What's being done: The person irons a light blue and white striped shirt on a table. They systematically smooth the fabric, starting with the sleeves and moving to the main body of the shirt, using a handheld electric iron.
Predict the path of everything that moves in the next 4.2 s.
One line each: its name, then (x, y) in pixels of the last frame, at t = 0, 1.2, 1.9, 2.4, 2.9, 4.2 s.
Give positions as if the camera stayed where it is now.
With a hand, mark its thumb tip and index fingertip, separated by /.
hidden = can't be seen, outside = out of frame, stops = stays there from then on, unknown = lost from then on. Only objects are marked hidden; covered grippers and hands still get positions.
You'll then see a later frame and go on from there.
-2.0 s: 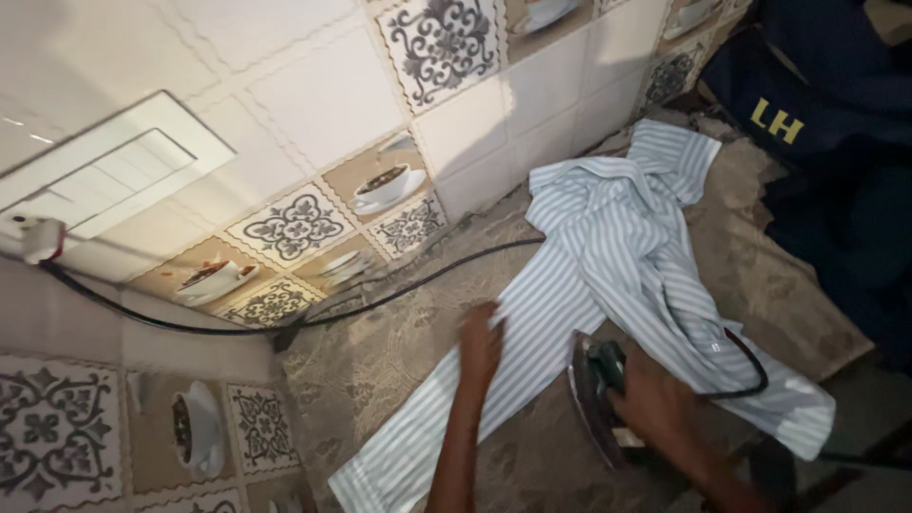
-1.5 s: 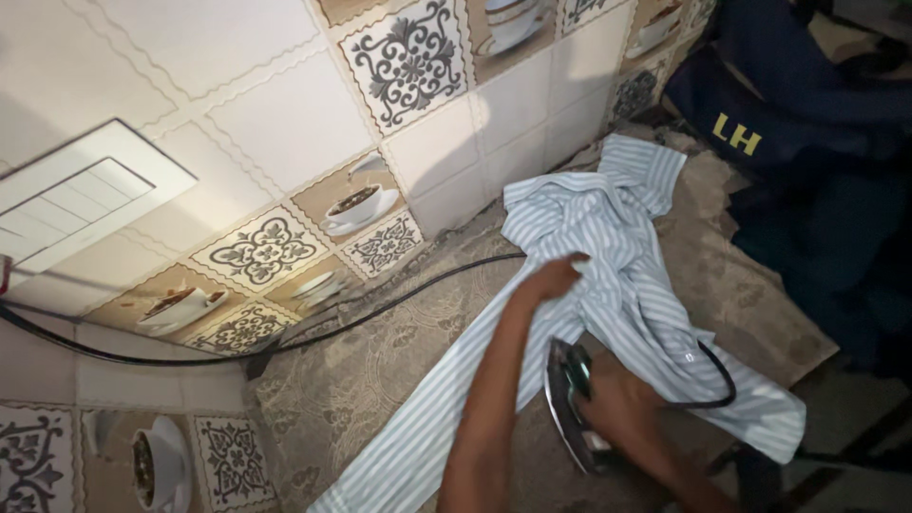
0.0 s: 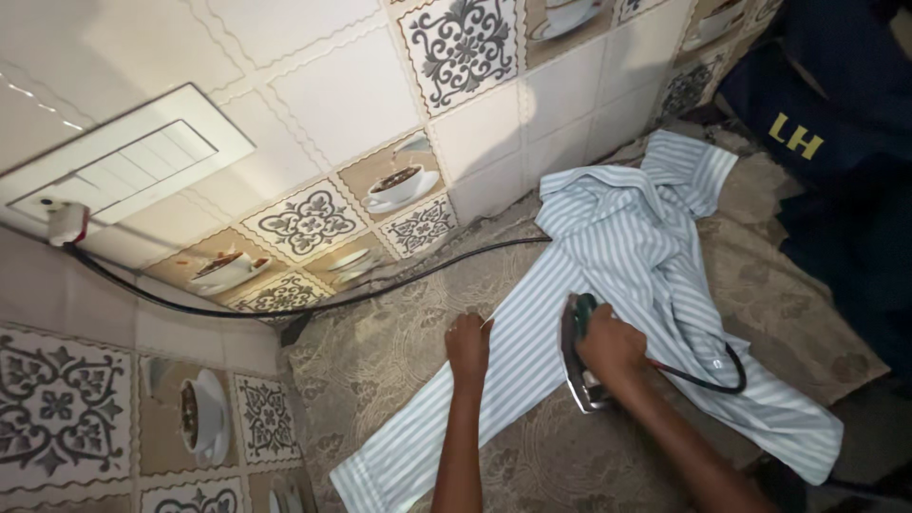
green-handled electric iron: (584, 352) (570, 311) (575, 343) (560, 294) (576, 348) (549, 317)
left hand: (489, 321)/(480, 326) (454, 360)/(450, 359) (451, 360)/(447, 360) (450, 359)/(446, 359) (450, 361)/(447, 361) (453, 370)/(448, 363)
right hand: (585, 325)/(602, 317) (566, 289)/(585, 274) (573, 320)/(590, 308) (557, 275)/(572, 263) (569, 324)/(592, 315) (545, 299)/(558, 282)

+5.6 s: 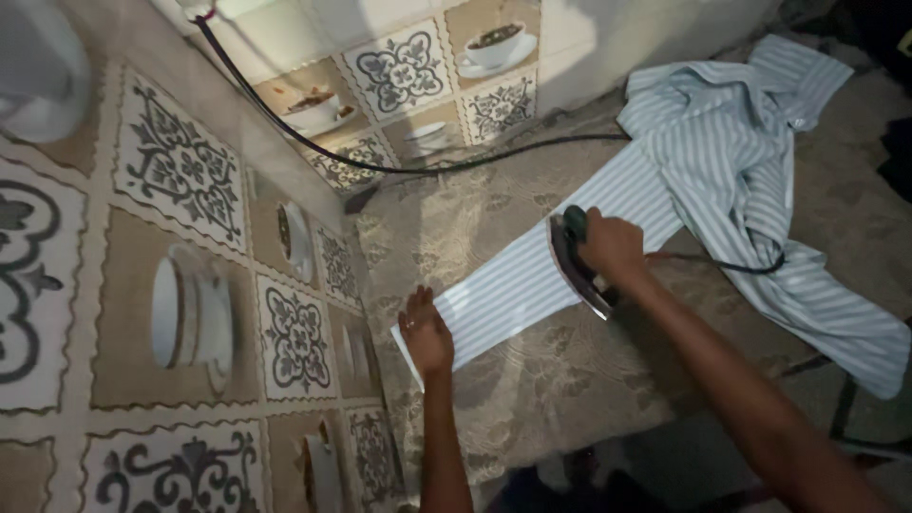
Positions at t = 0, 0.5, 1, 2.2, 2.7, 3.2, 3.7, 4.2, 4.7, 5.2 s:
green-handled electric iron: (581, 261) (568, 267) (556, 270) (524, 290) (508, 305) (488, 329) (451, 318) (436, 321) (456, 347) (527, 259)
light blue and white striped shirt: (691, 185) (691, 185) (691, 185) (675, 180) (675, 183) (673, 187) (661, 182) (655, 191) stops
left hand: (434, 313)/(428, 289) (427, 318)/(418, 296) (424, 318)/(418, 297) (400, 331)/(396, 314) (398, 330)/(391, 314) (397, 329)/(388, 316) (395, 339)/(383, 321) (394, 344)/(381, 322) (399, 337)/(379, 325) (408, 333)/(377, 326)
right hand: (585, 241)/(596, 225) (569, 252)/(578, 231) (553, 247)/(565, 234) (518, 272)/(526, 256) (499, 285)/(507, 269) (478, 315)/(483, 292) (434, 304)/(447, 282) (413, 299)/(429, 290) (442, 331)/(453, 317) (524, 234)/(537, 229)

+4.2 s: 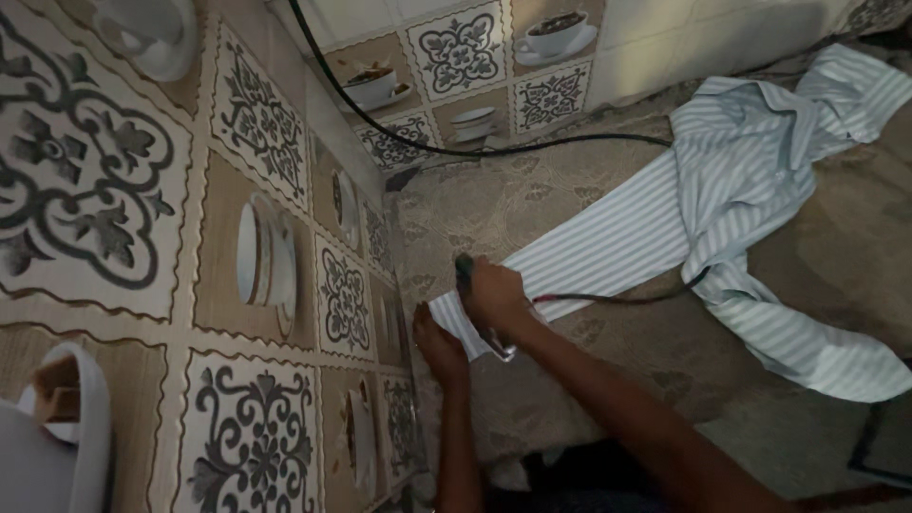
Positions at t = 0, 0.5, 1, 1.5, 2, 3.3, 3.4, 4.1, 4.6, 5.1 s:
green-handled electric iron: (483, 306) (500, 334) (572, 258) (658, 289) (675, 317) (656, 303) (656, 296) (537, 295) (546, 310) (657, 221)
light blue and white striped shirt: (708, 202) (708, 203) (714, 202) (728, 217) (733, 218) (731, 216) (728, 218) (731, 217) (736, 210) (744, 191)
left hand: (436, 326)/(425, 304) (442, 319)/(423, 307) (451, 316)/(421, 308) (448, 320)/(432, 320) (557, 289)/(540, 261) (597, 320)/(587, 299) (570, 299)/(562, 292) (469, 339)/(453, 330) (465, 335)/(452, 325) (461, 334)/(448, 323)
right hand: (463, 282)/(478, 276) (488, 316)/(499, 303) (572, 233)/(586, 229) (665, 264)/(686, 258) (676, 293)/(710, 269) (664, 286)/(687, 277) (661, 283)/(685, 269) (529, 276)/(541, 261) (531, 292)/(544, 284) (665, 198)/(678, 191)

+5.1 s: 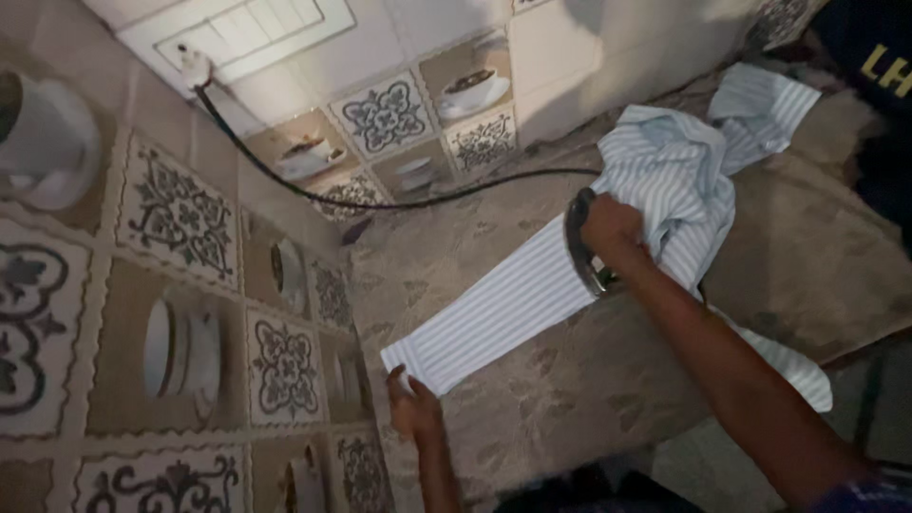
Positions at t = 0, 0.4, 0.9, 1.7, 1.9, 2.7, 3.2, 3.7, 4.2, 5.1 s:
green-handled electric iron: (589, 242) (602, 234) (612, 252) (625, 279) (633, 302) outside (910, 177) (878, 191) (861, 246) (867, 240)
light blue and white striped shirt: (648, 214) (654, 220) (648, 220) (648, 220) (648, 226) (633, 250) (636, 235) (636, 235) (629, 244) (578, 230)
left hand: (410, 377)/(398, 367) (411, 374)/(393, 360) (481, 291)/(466, 291) (465, 285)/(464, 291) (450, 291)/(452, 292) (577, 278)/(570, 257) (789, 229)/(801, 235) (755, 167)/(776, 167) (604, 201)/(594, 186) (446, 241)/(426, 228)
right hand: (592, 220)/(604, 212) (606, 210)/(616, 210) (621, 234)/(635, 231) (629, 266)/(643, 259) (632, 294)/(651, 280) outside outside (877, 226)/(908, 220) (860, 270)/(905, 268) (650, 284)/(660, 279)

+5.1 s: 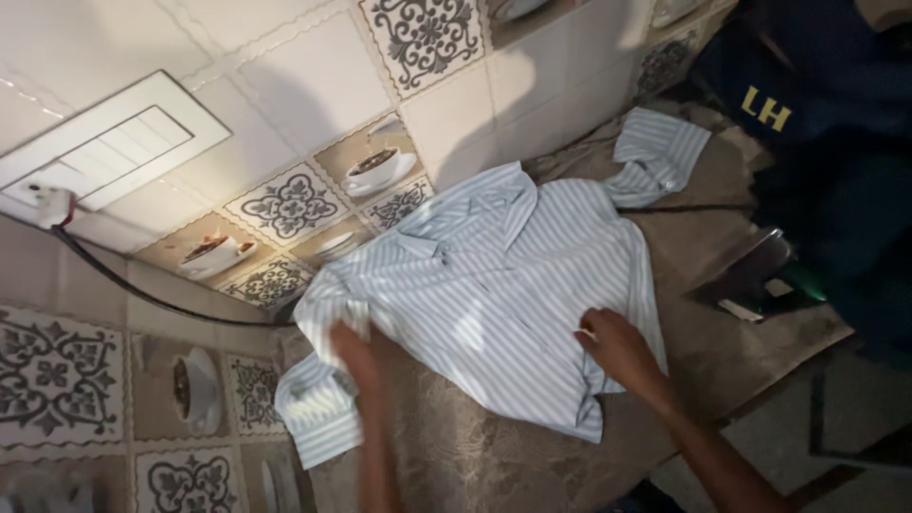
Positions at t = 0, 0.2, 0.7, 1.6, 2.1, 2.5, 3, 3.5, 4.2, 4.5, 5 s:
green-handled electric iron: (758, 279) (758, 279) (758, 279) (758, 279) (758, 279) (758, 279) (758, 279) (755, 281) (707, 285) (650, 328) (651, 270)
light blue and white striped shirt: (506, 292) (502, 294) (509, 309) (481, 229) (465, 234) (508, 278) (520, 291) (513, 296) stops
left hand: (377, 324)/(354, 313) (550, 393)/(525, 370) (434, 428)/(419, 414) (291, 297)/(292, 303) (228, 451)/(237, 429) (385, 503)/(379, 481) (511, 435)/(515, 423) (605, 362)/(607, 342) (612, 381)/(615, 364) (589, 390)/(588, 372) (524, 424)/(525, 417)
right hand: (584, 338)/(593, 329) (593, 347)/(605, 327) (661, 280)/(682, 264) (671, 118)/(682, 96) (744, 23)/(760, 7) (758, 106)/(780, 91) (708, 271)/(716, 282) (747, 313)/(782, 300) (721, 288)/(743, 288) (657, 312)/(671, 315) (662, 250)/(675, 240)

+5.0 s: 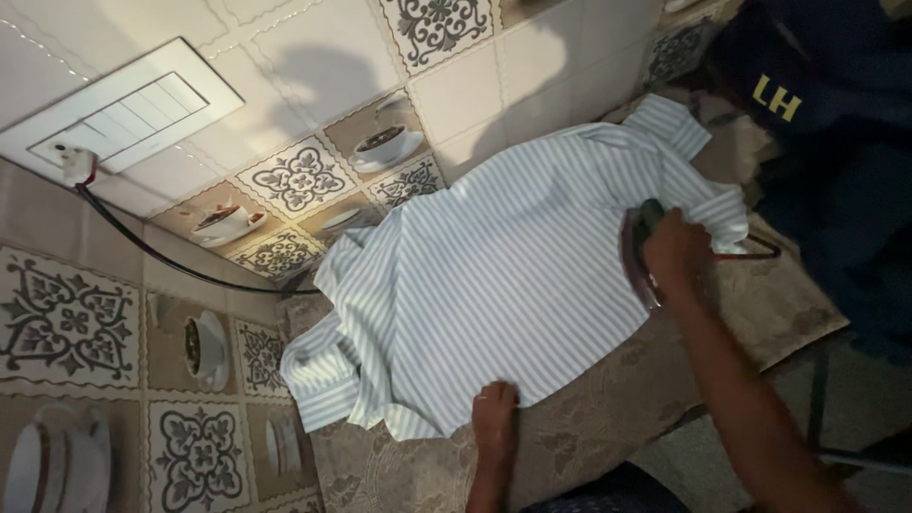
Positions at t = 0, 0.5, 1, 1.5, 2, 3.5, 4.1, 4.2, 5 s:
green-handled electric iron: (646, 254) (634, 300) (638, 263) (647, 266) (633, 299) (572, 291) (529, 342) (522, 328) (466, 358)
left hand: (513, 401)/(515, 394) (517, 358)/(495, 333) (497, 353)/(468, 332) (480, 354)/(451, 334) (470, 354)/(444, 335) (445, 374)/(440, 346) (433, 380)/(430, 352) (431, 380)/(425, 352) (399, 383)/(402, 357)
right hand: (659, 238)/(673, 228) (647, 288)/(664, 282) (654, 245)/(668, 241) (659, 250)/(677, 242) (651, 283)/(668, 274) (588, 269)/(594, 257) (554, 319)/(557, 304) (545, 303)/(549, 291) (491, 326)/(494, 317)

